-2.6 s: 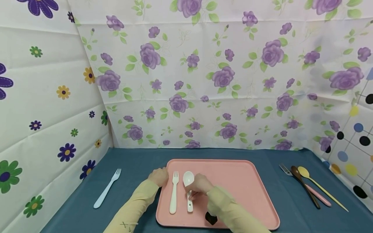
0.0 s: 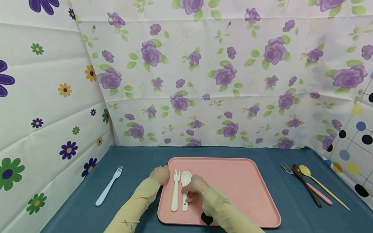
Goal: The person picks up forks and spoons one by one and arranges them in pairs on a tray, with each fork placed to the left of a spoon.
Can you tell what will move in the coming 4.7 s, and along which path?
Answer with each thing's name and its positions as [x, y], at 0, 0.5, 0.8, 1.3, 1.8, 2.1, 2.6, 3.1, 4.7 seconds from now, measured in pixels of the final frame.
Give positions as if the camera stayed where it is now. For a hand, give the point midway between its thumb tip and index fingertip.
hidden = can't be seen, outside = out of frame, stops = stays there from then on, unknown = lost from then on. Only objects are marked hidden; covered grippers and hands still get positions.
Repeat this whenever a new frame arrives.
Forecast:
right hand: [184, 189] [185, 186] [189, 184] [198, 182] [208, 180] [214, 176] [231, 170] [246, 170] [253, 170]

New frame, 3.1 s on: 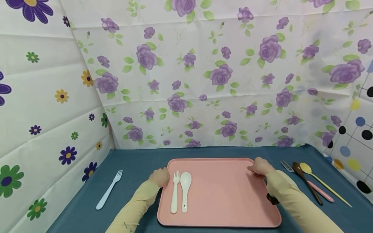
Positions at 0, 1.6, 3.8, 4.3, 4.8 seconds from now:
light blue fork: [110, 189] [110, 189] hidden hidden [119, 180]
right hand: [245, 169] [252, 169] stops

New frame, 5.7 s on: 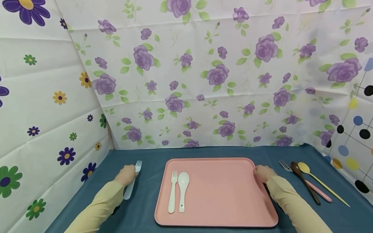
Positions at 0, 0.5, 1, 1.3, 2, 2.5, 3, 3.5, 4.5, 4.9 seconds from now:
light blue fork: [133, 180] [144, 177] [155, 175] [160, 175] [170, 177] [179, 177] [190, 179] [196, 183] [202, 188] [203, 189]
left hand: [135, 172] [145, 170] [156, 169] [161, 169] [173, 166] [179, 171] [189, 174] [195, 177] [202, 182] [202, 182]

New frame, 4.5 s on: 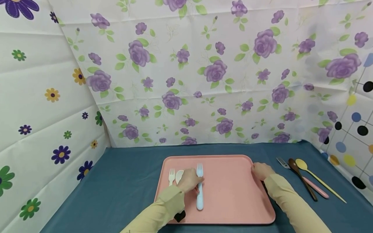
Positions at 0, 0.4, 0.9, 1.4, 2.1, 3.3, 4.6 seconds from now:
left hand: [199, 180] [199, 180] [201, 181] [202, 181] [202, 181] [199, 176] [179, 163]

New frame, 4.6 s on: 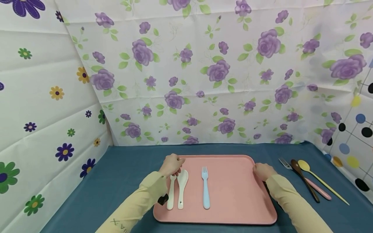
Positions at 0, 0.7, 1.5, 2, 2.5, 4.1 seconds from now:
left hand: [181, 162] [166, 163] [162, 167] stops

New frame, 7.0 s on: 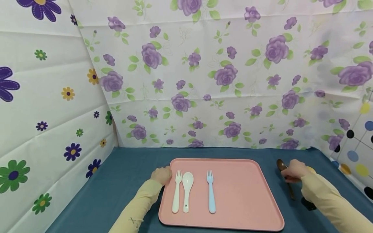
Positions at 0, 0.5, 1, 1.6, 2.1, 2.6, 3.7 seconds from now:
dark brown wooden spoon: hidden [275, 177] [262, 176] [252, 179] [245, 181] [239, 184] [226, 188]

